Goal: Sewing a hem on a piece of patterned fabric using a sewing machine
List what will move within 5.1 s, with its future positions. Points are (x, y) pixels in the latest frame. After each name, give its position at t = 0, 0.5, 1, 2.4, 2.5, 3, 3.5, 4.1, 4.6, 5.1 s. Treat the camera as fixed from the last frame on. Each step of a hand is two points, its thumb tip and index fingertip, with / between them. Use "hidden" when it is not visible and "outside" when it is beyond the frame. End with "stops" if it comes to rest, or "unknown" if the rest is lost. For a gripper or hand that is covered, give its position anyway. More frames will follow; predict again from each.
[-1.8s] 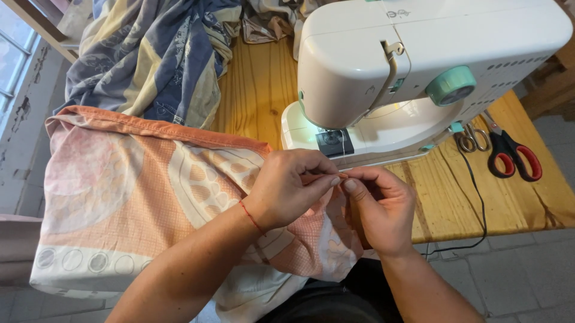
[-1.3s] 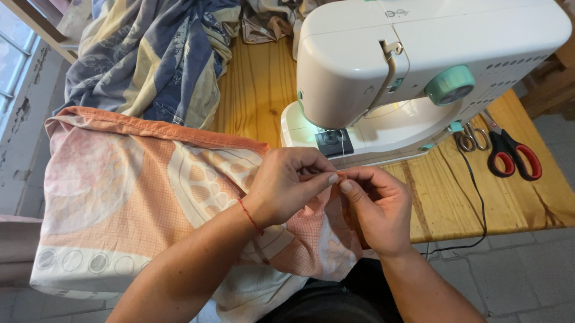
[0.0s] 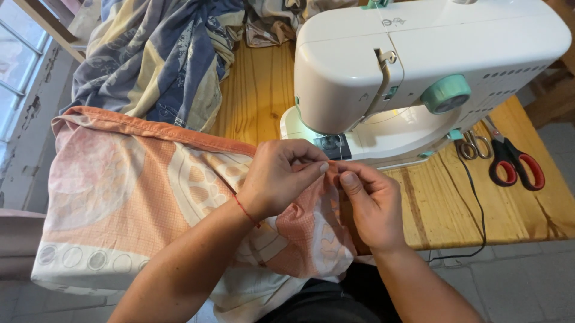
orange and white patterned fabric: (191, 194) (192, 193) (191, 194) (203, 189) (203, 188) (201, 184) stops
left hand: (321, 163)/(328, 158) (323, 169)/(331, 165) (324, 171)/(332, 167) (322, 150)/(324, 139) (325, 150)/(323, 137) (321, 150)/(303, 101) (326, 176)/(328, 156) (336, 189)/(334, 150) (339, 190)/(333, 147) (338, 186)/(331, 145)
right hand: (344, 170)/(331, 171) (335, 173)/(339, 166) (330, 173)/(339, 169) (340, 156)/(332, 148) (342, 152)/(332, 150) (345, 157)/(332, 141) (348, 154)/(332, 141) (349, 152)/(333, 139) (350, 148)/(340, 137) (377, 113)/(375, 100)

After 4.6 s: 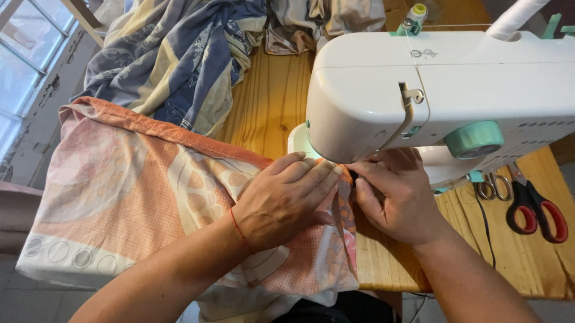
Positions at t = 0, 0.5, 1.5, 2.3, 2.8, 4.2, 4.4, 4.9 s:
left hand: (341, 220)/(340, 173) (340, 216)/(338, 170) (342, 216)/(340, 166) (343, 223)/(340, 172) (342, 224)/(340, 170) (332, 226)/(341, 169) (331, 229)/(340, 168) (337, 222)/(340, 167)
right hand: (358, 178)/(348, 163) (391, 143)/(391, 128) (383, 152)/(381, 146) (382, 160)/(379, 161) (378, 163)/(380, 170) (382, 143)/(364, 125) (387, 146)/(379, 120) (385, 143)/(405, 169)

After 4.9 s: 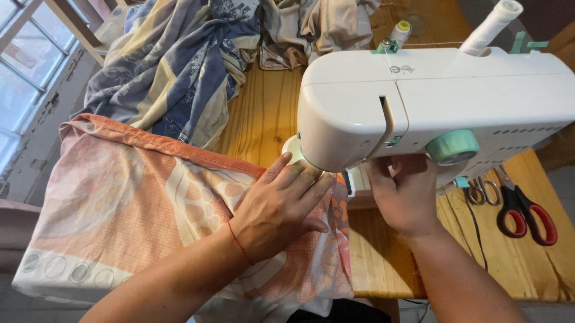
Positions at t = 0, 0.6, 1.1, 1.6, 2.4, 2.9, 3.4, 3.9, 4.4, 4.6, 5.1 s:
orange and white patterned fabric: (190, 206) (191, 205) (190, 204) (189, 204) (190, 205) (190, 206) (189, 206) (189, 208) (189, 212) (191, 211) (217, 233)
left hand: (330, 230)/(331, 176) (317, 203)/(332, 175) (309, 197)/(331, 176) (308, 202)/(332, 177) (307, 218)/(332, 176) (317, 243)/(325, 182) (327, 240)/(322, 206) (328, 238)/(311, 237) (316, 246)/(304, 255) (249, 215)/(278, 203) (211, 201)/(207, 200)
right hand: (374, 152)/(393, 176) (373, 151)/(380, 134) (366, 157)/(378, 141) (377, 167)/(375, 177) (378, 170)/(373, 179) (376, 172)/(368, 170) (336, 236)/(346, 221) (335, 251)/(341, 227) (325, 315)/(327, 283) (326, 319)/(322, 314) outside/(420, 314)

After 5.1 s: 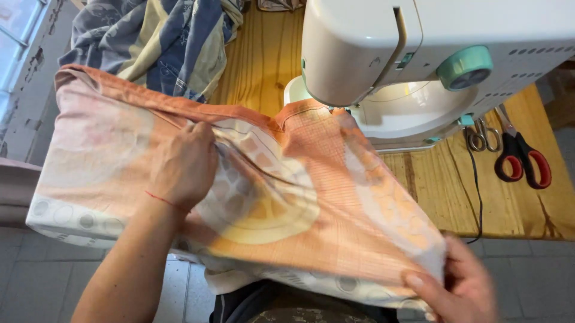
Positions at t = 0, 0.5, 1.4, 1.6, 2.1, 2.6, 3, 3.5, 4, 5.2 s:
orange and white patterned fabric: (220, 175) (209, 174) (209, 175) (207, 176) stops
left hand: (212, 145)/(208, 145) (321, 211)/(326, 205) (339, 231)/(326, 222) (330, 230)/(313, 228) (335, 231)/(326, 222) (335, 231)/(337, 230) (339, 231)/(337, 247) (335, 233)/(339, 248) (326, 229)/(331, 245) (328, 236)/(313, 234)
right hand: (408, 275)/(413, 247) (350, 278)/(356, 250) (366, 247)/(359, 234) (350, 247)/(341, 226) (345, 255)/(336, 236) (339, 262)/(328, 248) (331, 278)/(323, 280) (355, 260)/(333, 239) (346, 239)/(327, 235) (331, 241)/(329, 264)

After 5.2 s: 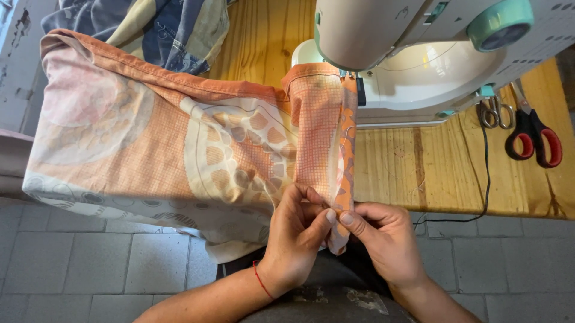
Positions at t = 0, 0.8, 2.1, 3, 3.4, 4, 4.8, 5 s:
orange and white patterned fabric: (209, 148) (209, 147) (222, 167) (225, 168) (226, 172) (228, 168) (225, 164) (225, 163)
left hand: (334, 209)/(319, 207) (336, 217)/(323, 209) (340, 91)/(339, 104) (353, 94)/(340, 104) (323, 131)/(342, 87) (306, 145)/(349, 89) (304, 143)/(349, 88) (304, 141)/(349, 87)
right hand: (338, 214)/(334, 237) (343, 214)/(343, 213) (351, 214)/(353, 231) (347, 213)/(347, 221) (342, 221)/(349, 236) (345, 226)/(346, 233) (345, 220)/(346, 229) (343, 218)/(348, 230)

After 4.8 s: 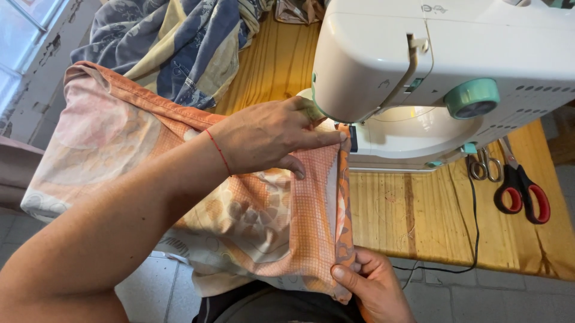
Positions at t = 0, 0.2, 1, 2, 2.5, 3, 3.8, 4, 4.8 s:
left hand: (298, 183)/(342, 137) (298, 181)/(342, 136) (304, 188)/(344, 132) (301, 191)/(346, 127) (300, 192)/(347, 133) (308, 201)/(342, 134) (303, 195)/(344, 133) (305, 191)/(345, 131) (304, 197)/(348, 135)
right hand: (334, 263)/(335, 272) (332, 261)/(337, 273) (329, 261)/(322, 259) (327, 261)/(318, 247) (322, 260)/(320, 260) (330, 277)/(329, 278) (331, 266)/(338, 275) (331, 263)/(332, 265) (326, 263)/(319, 249)

